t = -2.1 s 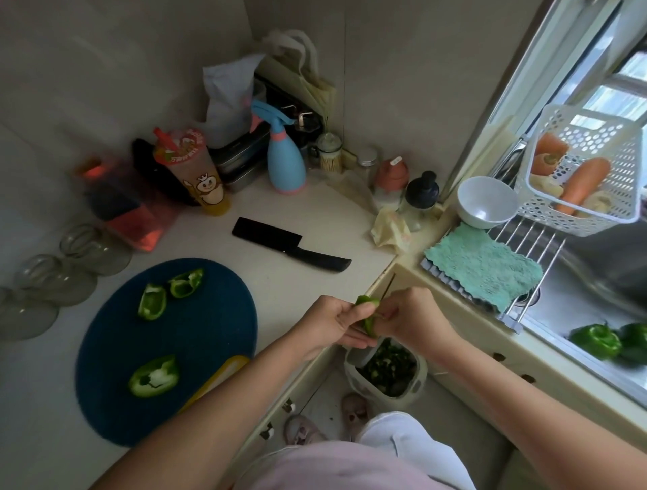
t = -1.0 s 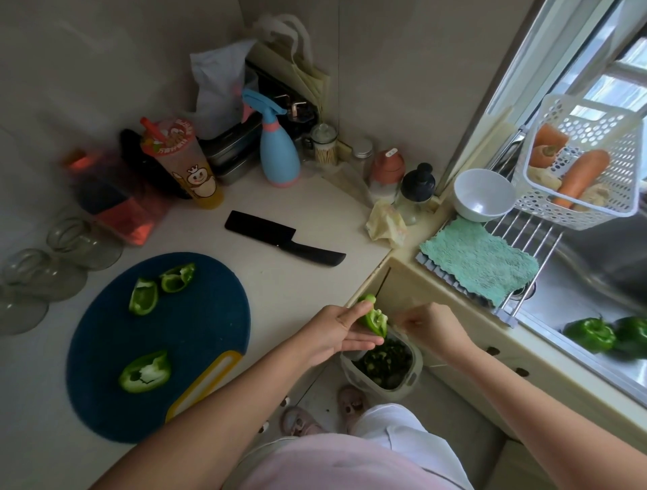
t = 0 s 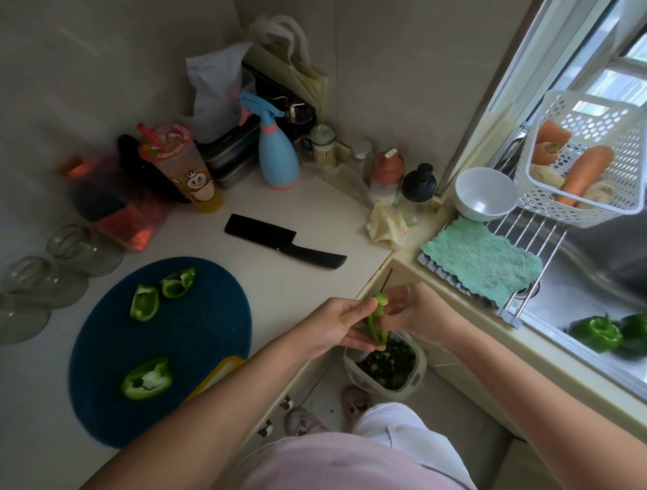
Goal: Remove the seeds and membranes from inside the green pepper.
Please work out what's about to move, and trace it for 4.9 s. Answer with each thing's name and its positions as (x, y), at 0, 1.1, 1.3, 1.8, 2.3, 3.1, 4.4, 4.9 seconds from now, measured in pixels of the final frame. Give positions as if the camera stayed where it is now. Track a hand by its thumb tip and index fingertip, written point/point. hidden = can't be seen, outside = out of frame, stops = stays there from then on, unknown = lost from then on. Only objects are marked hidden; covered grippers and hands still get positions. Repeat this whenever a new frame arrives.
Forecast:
green pepper piece: (377, 319) (374, 332) (364, 325) (366, 321) (372, 319) (379, 310) (362, 314) (360, 318)
left hand: (375, 301)/(386, 322) (374, 316)/(384, 324) (361, 309)/(372, 318) (362, 313)/(376, 300) (371, 316)/(378, 299) (378, 306)/(387, 294) (349, 319)/(368, 295) (349, 320)/(365, 299)
right hand: (377, 329)/(374, 319) (396, 330)/(388, 324) (403, 328)/(395, 320) (424, 332)/(408, 338) (383, 323)/(385, 313) (384, 328)/(385, 327) (413, 322)/(397, 325) (413, 333)/(402, 329)

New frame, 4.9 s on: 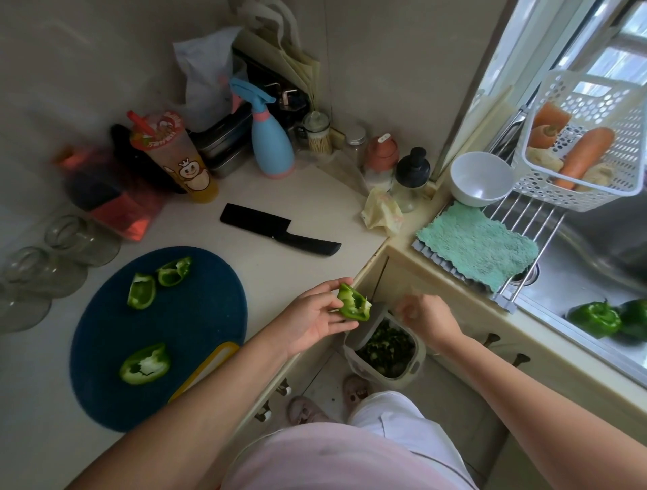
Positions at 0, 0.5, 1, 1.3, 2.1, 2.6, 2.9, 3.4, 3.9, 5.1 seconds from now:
green pepper piece: (353, 303) (345, 306) (246, 277) (128, 311) (120, 336) stops
large green pepper piece: (145, 364) (145, 364) (145, 364) (145, 364) (151, 364) (212, 321) (276, 300) (344, 304) (360, 322) (372, 299)
left hand: (341, 305)/(358, 285) (336, 308)/(351, 289) (232, 284)/(239, 268) (124, 325)/(111, 307) (140, 365)/(129, 368) (197, 309)/(205, 319) (270, 283)/(288, 286) (347, 279)/(362, 293) (378, 304)/(385, 309) (370, 293)/(372, 277)
right hand: (408, 319)/(397, 315) (406, 317)/(400, 312) (312, 286)/(312, 279) (248, 303)/(222, 293) (187, 350)/(173, 329) (224, 320)/(219, 312) (288, 303)/(289, 295) (371, 309)/(366, 309) (380, 320)/(382, 320) (430, 298)/(421, 306)

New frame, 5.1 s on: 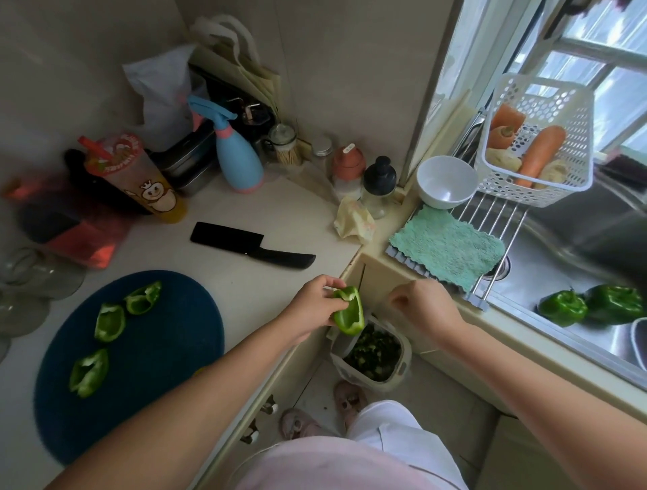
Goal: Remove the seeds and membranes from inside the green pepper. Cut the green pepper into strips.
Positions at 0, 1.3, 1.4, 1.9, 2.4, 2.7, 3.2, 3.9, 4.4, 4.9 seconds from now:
large green pepper piece: (348, 310) (350, 308) (348, 302) (347, 294) (348, 310) (347, 315) (342, 325) (321, 327) (163, 356) (145, 366)
left hand: (346, 304)/(347, 287) (348, 313)/(353, 288) (347, 307)/(349, 282) (344, 303)/(347, 275) (340, 313)/(359, 300) (340, 311)/(363, 303) (336, 313)/(358, 324) (314, 327)/(331, 314) (152, 359)/(157, 338) (118, 349)/(122, 330)
right hand: (406, 303)/(398, 312) (373, 308)/(370, 320) (377, 303)/(368, 314) (374, 287)/(360, 285) (404, 313)/(397, 323) (398, 313)/(380, 321) (352, 307)/(352, 302) (338, 299)/(328, 301) (264, 283)/(256, 251) (247, 267)/(250, 250)

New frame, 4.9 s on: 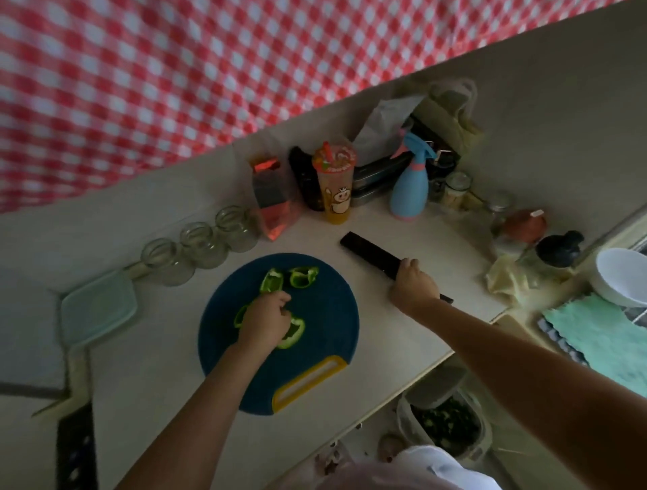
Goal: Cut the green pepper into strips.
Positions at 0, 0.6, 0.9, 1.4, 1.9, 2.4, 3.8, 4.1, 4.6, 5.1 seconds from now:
large green pepper piece: (290, 331) (290, 331) (290, 331) (290, 331) (315, 313) (318, 312) (319, 320) (318, 320) stops
black kitchen knife: (392, 267) (370, 283) (356, 289) (334, 306) (334, 318) (334, 320) (332, 322) (330, 320) (326, 312) (333, 332)
small green pepper piece: (303, 277) (310, 278) (284, 288) (273, 289) stops
small green pepper piece: (271, 281) (268, 278) (263, 280) (254, 285) stops
left hand: (283, 309)/(287, 296) (312, 285)/(317, 264) (293, 293)/(290, 269) (295, 360)/(275, 321) (328, 325)/(310, 307) (331, 321)/(314, 305) (330, 332)/(306, 301) (330, 332)/(306, 303) stops
right hand: (399, 285)/(403, 271) (370, 297)/(379, 308) (357, 305)/(365, 317) (343, 321)/(357, 327) (345, 338)/(358, 340) (341, 338)/(356, 345) (339, 329)/(351, 359) (337, 323)/(354, 355) (329, 313)/(336, 346) (340, 334)/(352, 366)

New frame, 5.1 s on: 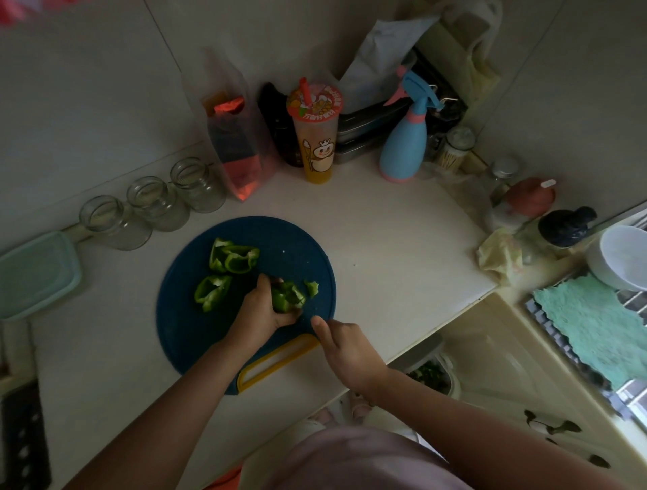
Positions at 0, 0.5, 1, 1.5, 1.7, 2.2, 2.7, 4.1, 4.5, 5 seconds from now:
black kitchen knife: (306, 311) (305, 310) (302, 306) (300, 297) (299, 291) (309, 290) (307, 311) (299, 287) (293, 281) (305, 299)
left hand: (303, 313)/(279, 282) (302, 315)/(273, 268) (301, 312)/(278, 270) (301, 312)/(285, 285) (304, 311)/(286, 285) (299, 314)/(282, 288) (303, 312)/(281, 284) (306, 313)/(286, 289) (304, 308)/(288, 286) (301, 311)/(277, 286)
right hand: (312, 316)/(325, 349) (308, 325)/(320, 334) (307, 316)/(318, 340) (304, 306)/(316, 340) (303, 297)/(314, 331) (318, 290)/(325, 328) (317, 326)/(325, 348) (299, 295)/(305, 331) (292, 287)/(297, 318) (303, 307)/(314, 339)

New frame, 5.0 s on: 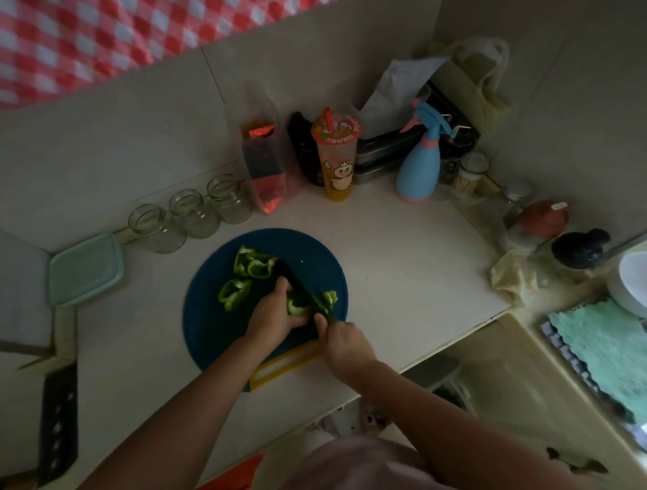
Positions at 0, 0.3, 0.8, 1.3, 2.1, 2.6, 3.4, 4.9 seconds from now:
black kitchen knife: (317, 304) (316, 297) (325, 311) (326, 318) (324, 313) (311, 295) (319, 307) (306, 284)
left hand: (314, 316)/(292, 292) (311, 323)/(299, 290) (320, 314)/(299, 289) (319, 317)/(298, 279) (318, 317)/(299, 295) (320, 317)/(300, 292) (319, 317)/(294, 293) (314, 323)/(299, 301)
right hand: (316, 311)/(324, 343) (323, 301)/(326, 337) (335, 324)/(345, 357) (336, 331)/(341, 359) (331, 325)/(340, 363) (314, 301)/(316, 335) (327, 320)/(337, 357) (310, 288)/(307, 314)

